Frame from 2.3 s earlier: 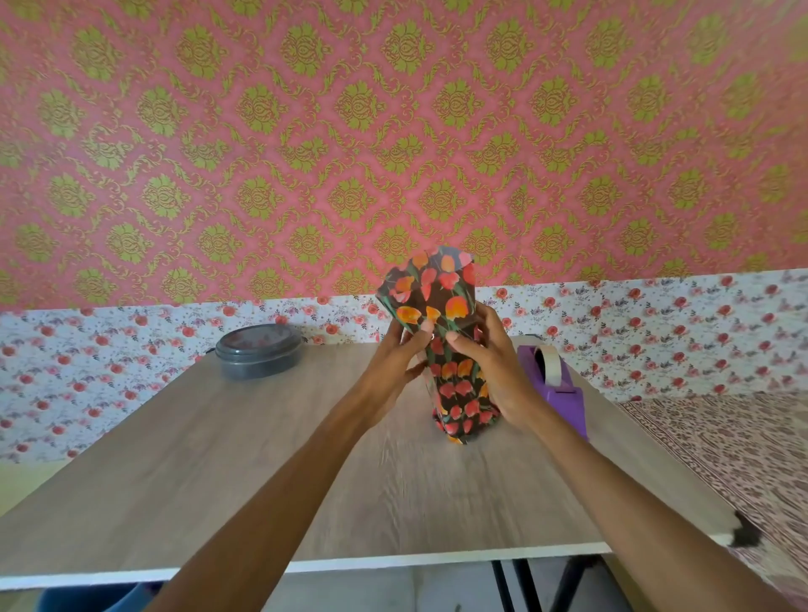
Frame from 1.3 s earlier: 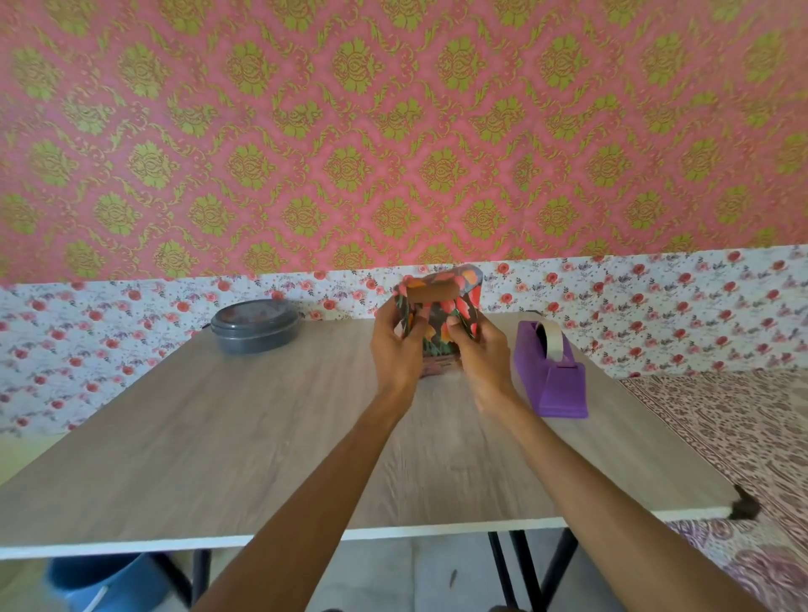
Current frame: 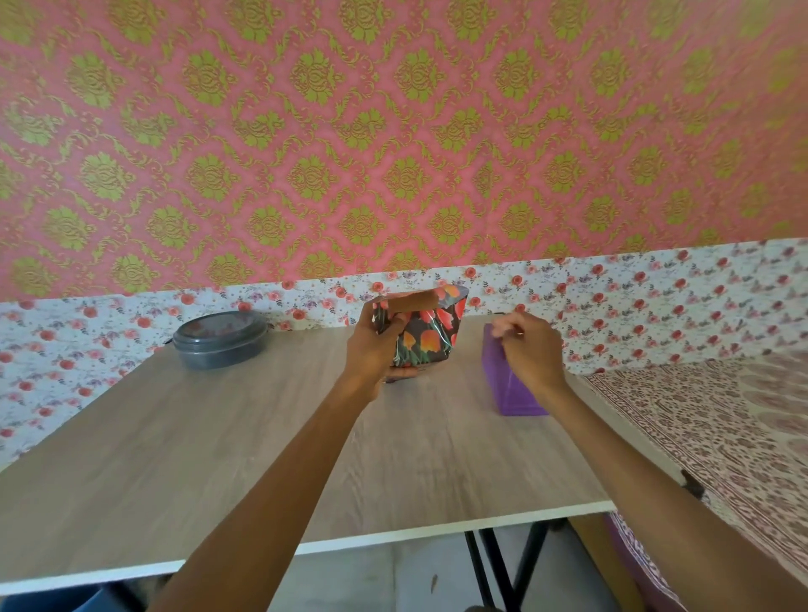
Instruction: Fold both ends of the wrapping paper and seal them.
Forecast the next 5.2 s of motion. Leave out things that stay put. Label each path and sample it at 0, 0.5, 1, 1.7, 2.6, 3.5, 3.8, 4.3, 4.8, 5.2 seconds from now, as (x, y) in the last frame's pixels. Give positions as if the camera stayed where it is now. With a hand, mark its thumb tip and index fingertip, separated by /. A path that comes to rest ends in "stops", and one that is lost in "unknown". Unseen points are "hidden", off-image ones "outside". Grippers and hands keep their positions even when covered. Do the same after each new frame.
box wrapped in tulip-print paper: (418, 332) (440, 335) (439, 340) (438, 341) (440, 340) (435, 335) (431, 340) (435, 342) stops
left hand: (403, 312)/(395, 302) (424, 321)/(412, 308) (423, 325)/(409, 310) (420, 326)/(409, 312) (426, 324)/(414, 309) (425, 316)/(418, 307) (422, 314)/(415, 301) (424, 313)/(414, 298) (432, 319)/(422, 302) (431, 317)/(419, 302)
right hand: (507, 329)/(495, 331) (522, 361)/(526, 367) (513, 351)/(513, 354) (513, 360)/(512, 361) (525, 386)/(534, 387) (435, 320)/(464, 319) (445, 314)/(466, 320) (450, 318)/(457, 315) (441, 323)/(452, 322) (457, 311)/(471, 325)

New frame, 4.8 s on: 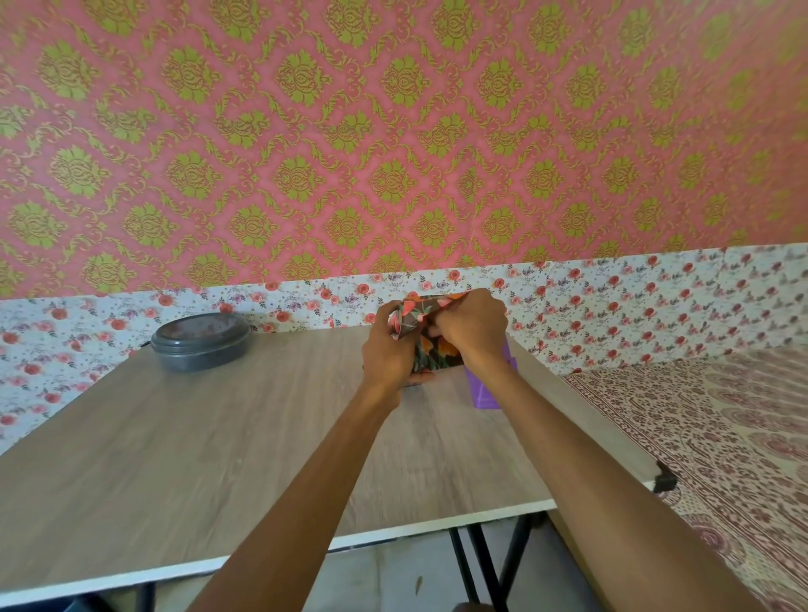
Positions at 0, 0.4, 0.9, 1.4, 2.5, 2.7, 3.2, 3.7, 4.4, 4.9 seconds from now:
left hand: (420, 317)/(410, 301) (419, 315)/(407, 301) (405, 312)/(396, 301) (399, 308)/(392, 298) (376, 294)/(389, 281) (376, 301)/(397, 288) (372, 303)/(393, 295) (354, 311)/(384, 305) (375, 301)/(376, 288) (376, 295)/(390, 288)
right hand: (428, 321)/(439, 320) (443, 310)/(457, 324) (417, 303)/(479, 309) (427, 303)/(447, 313) (447, 309)/(445, 311) (455, 302)/(445, 275) (463, 311)/(450, 290) (460, 310)/(448, 295) (455, 304)/(458, 293) (474, 302)/(475, 288)

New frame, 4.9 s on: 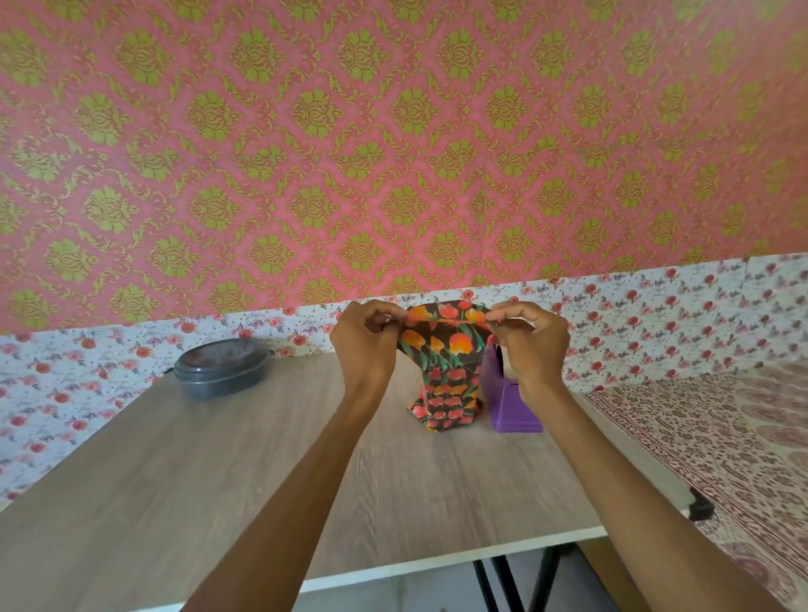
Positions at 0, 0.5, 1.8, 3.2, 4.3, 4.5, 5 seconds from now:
box wrapped in tulip-print paper: (446, 365) (446, 365) (452, 367) (463, 372) (431, 394) (422, 395) (424, 394)
left hand: (392, 322)/(405, 315) (394, 317)/(400, 304) (394, 323)/(412, 314) (421, 338)/(429, 322) (396, 405)/(408, 381) (421, 449)/(401, 405) (402, 399)/(397, 403)
right hand: (490, 326)/(490, 312) (486, 324)/(489, 307) (487, 354)/(486, 320) (486, 311)/(498, 323) (461, 382)/(457, 371) (453, 413)/(456, 404) (451, 398)/(457, 407)

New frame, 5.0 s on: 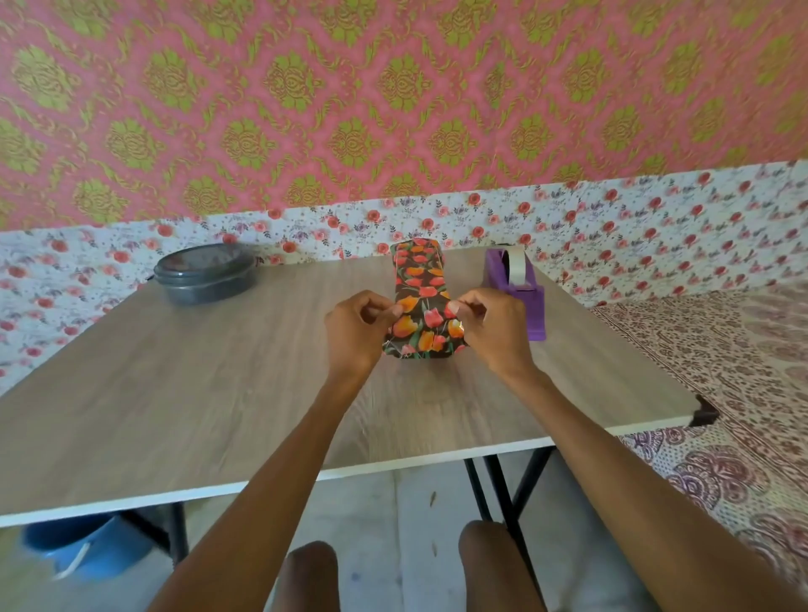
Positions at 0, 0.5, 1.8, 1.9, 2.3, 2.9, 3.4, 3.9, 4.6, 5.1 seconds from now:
left hand: (397, 304)/(392, 308) (390, 299)/(390, 303) (390, 355)/(378, 320) (387, 362)/(387, 318) (375, 344)/(378, 333) (369, 356)/(372, 348) (374, 362)/(390, 345) (368, 371)/(363, 378) (408, 317)/(403, 314) (406, 328)/(397, 322)
right hand: (452, 304)/(457, 313) (453, 311)/(456, 311) (487, 354)/(471, 324) (471, 358)/(470, 325) (473, 345)/(479, 332) (474, 338)/(481, 334) (486, 344)/(479, 344) (478, 361)/(475, 349) (459, 317)/(461, 310) (467, 326)/(470, 320)

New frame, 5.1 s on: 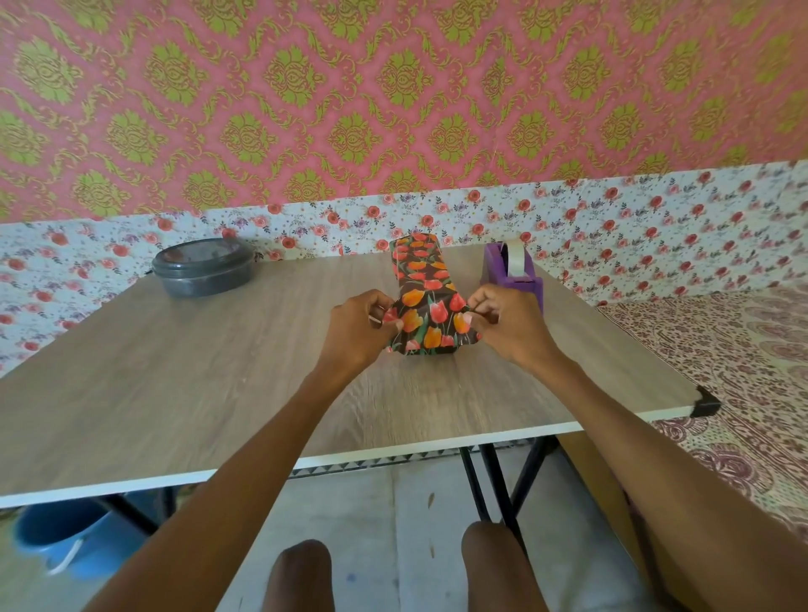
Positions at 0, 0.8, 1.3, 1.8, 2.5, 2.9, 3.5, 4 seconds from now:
left hand: (404, 316)/(394, 310) (389, 335)/(382, 326) (378, 335)/(380, 320) (377, 332)/(377, 322) (376, 330)/(378, 324) (381, 334)/(382, 329) stops
right hand: (465, 316)/(468, 310) (473, 327)/(477, 318) (481, 323)/(481, 319) (475, 339)/(475, 335) (485, 331)/(490, 331) (484, 330)/(483, 338) (480, 327)/(485, 330) (479, 331)/(483, 329)

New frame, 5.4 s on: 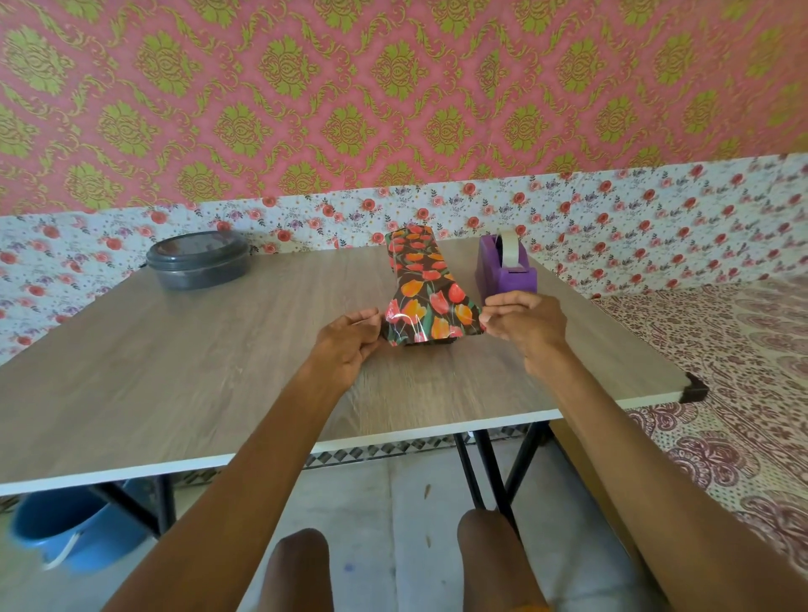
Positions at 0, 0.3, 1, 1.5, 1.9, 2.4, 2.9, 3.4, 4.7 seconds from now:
box wrapped in tulip-print paper: (423, 285) (422, 286) (424, 285) (422, 286) (422, 284) (422, 284) (422, 284) (433, 271) (423, 239)
left hand: (380, 323)/(380, 315) (380, 320)/(386, 311) (396, 311)/(392, 306) (384, 307)/(386, 300) (378, 318)/(405, 307) (390, 323)/(408, 308) (389, 325)/(404, 312) (390, 291)/(408, 266) (413, 213)/(422, 194)
right hand: (483, 319)/(488, 303) (485, 316)/(483, 302) (467, 298)/(468, 299) (469, 304)/(471, 293) (476, 319)/(450, 297) (472, 322)/(453, 308) (465, 325)/(456, 308) (483, 283)/(466, 264) (466, 160)/(478, 159)

